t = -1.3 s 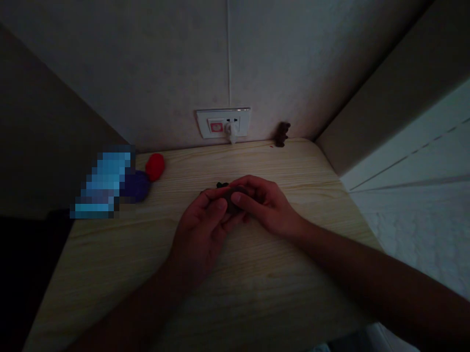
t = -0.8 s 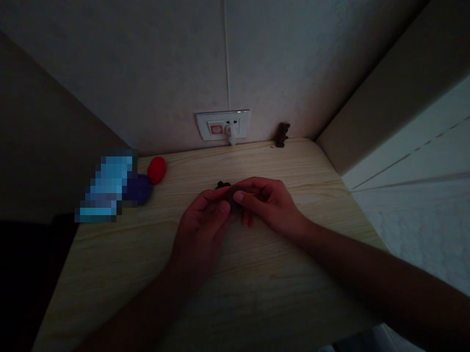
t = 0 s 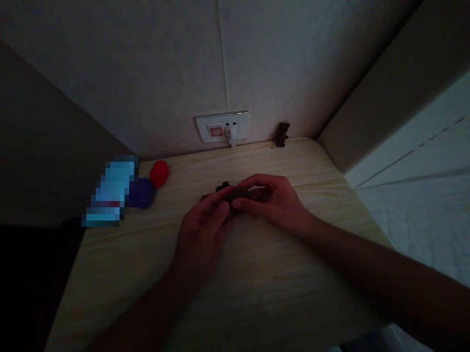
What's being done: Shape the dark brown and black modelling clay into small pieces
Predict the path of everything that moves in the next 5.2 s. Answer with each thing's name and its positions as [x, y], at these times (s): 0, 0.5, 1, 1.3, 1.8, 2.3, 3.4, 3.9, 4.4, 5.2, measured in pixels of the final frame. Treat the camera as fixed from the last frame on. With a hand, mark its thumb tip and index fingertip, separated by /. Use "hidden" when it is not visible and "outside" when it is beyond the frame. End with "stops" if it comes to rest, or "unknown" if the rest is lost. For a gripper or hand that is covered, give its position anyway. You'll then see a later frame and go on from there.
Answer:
right hand: [231, 208]/[234, 194] [231, 208]/[236, 203] [232, 200]/[238, 204] [232, 201]/[239, 206] [233, 201]/[235, 204] [235, 197]/[232, 203] [234, 197]/[232, 195] [232, 206]/[229, 195] [232, 209]/[230, 196] [232, 209]/[227, 200]

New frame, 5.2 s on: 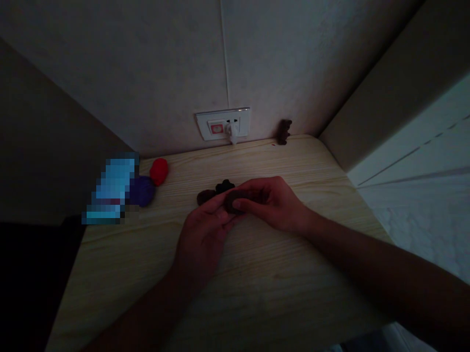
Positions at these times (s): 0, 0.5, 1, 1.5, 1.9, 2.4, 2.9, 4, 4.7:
dark brown clay disc: [236, 200] [235, 200] [236, 201] [235, 202] [237, 208] [236, 207] [235, 206] [224, 197] [223, 200]
left hand: [229, 208]/[240, 190] [229, 208]/[239, 191] [228, 208]/[238, 193] [224, 205]/[234, 193] [228, 200]/[245, 196] [225, 200]/[241, 196] [224, 202]/[241, 195] [216, 196]/[216, 184] [215, 196]/[224, 183]
right hand: [233, 207]/[228, 199] [234, 207]/[227, 200] [233, 207]/[231, 202] [233, 210]/[231, 200] [230, 218]/[229, 210] [232, 215]/[228, 211] [233, 212]/[228, 207] [231, 207]/[234, 185] [230, 205]/[237, 181]

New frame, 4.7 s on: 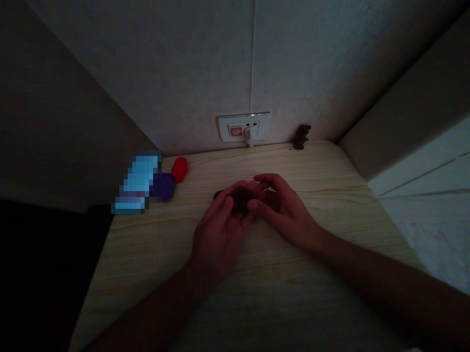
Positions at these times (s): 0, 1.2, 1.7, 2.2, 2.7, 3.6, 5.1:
dark brown clay disc: [241, 200] [252, 201] [252, 202] [249, 201] [246, 206] [248, 207] [246, 202]
left hand: [234, 196]/[243, 184] [241, 203]/[253, 182] [239, 201]/[255, 184] unknown
right hand: [248, 205]/[254, 182] [248, 202]/[249, 186] [248, 201]/[248, 188] [251, 203]/[257, 198] [247, 207]/[256, 186] [243, 208]/[249, 204] [248, 207]/[255, 202]

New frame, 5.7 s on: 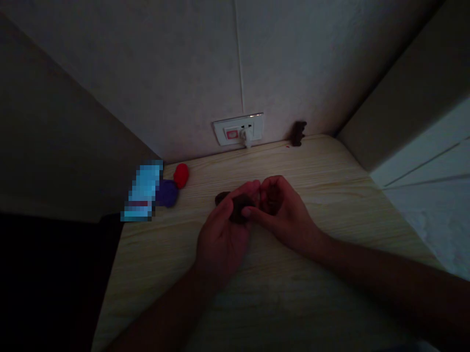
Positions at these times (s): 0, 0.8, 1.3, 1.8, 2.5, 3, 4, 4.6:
dark brown clay disc: [241, 208] [245, 210] [244, 210] [244, 210] [253, 228] [265, 175] [268, 179] [268, 179]
left hand: [232, 196]/[249, 186] [230, 201]/[254, 187] [226, 200]/[252, 186] [220, 203]/[253, 187] [206, 215]/[220, 190] [219, 201]/[218, 189] [230, 205]/[233, 185] [234, 196]/[225, 180]
right hand: [242, 211]/[261, 194] [239, 212]/[243, 203] [238, 212]/[240, 204] [237, 211]/[242, 204] [263, 224]/[259, 217] [268, 180]/[271, 173] [287, 160]/[279, 161] [244, 209]/[243, 179]

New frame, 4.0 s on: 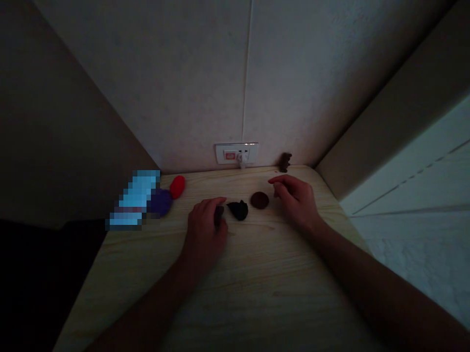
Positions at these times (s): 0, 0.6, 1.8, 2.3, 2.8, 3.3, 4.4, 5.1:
black clay piece: [239, 209] [239, 209] [236, 216] [239, 215] [241, 218] [242, 221] [239, 224] [247, 232]
left hand: [221, 219]/[226, 201] [227, 211]/[219, 196] [237, 223]/[240, 210] [241, 220]/[240, 205] [243, 225]/[242, 211] [241, 218]/[235, 205] [237, 213]/[238, 221] [241, 217]/[239, 215]
right hand: [275, 184]/[268, 184] [235, 224]/[236, 196] [242, 229]/[239, 217] [245, 216]/[244, 211] [241, 226]/[242, 219] [245, 219]/[242, 219] [241, 230]/[242, 213] [242, 222]/[245, 219]

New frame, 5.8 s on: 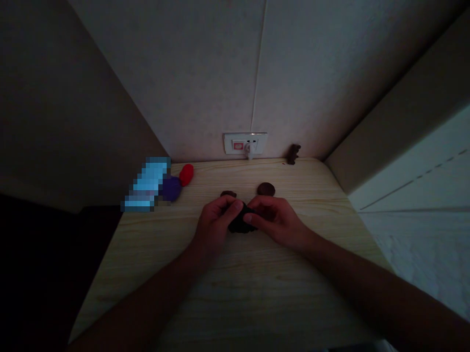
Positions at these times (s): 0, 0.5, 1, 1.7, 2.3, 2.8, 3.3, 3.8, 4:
black clay piece: [242, 219] [251, 205] [247, 206] [248, 197] [248, 194] [252, 194] [253, 200] [247, 206] [250, 209]
left hand: [244, 201]/[242, 213] [249, 207]/[246, 204] [243, 200]/[242, 205] [252, 206]/[250, 205] [245, 201]/[249, 208] [247, 202]/[243, 200] [244, 203]/[245, 204] [250, 206]/[250, 202] [251, 209]/[252, 204]
right hand: [242, 219]/[247, 218] [255, 194]/[257, 204] [250, 207]/[250, 211] [247, 212]/[250, 207] [253, 207]/[252, 213] [252, 207]/[255, 211] [261, 192]/[259, 198] [257, 196]/[256, 209] [262, 191]/[259, 206]

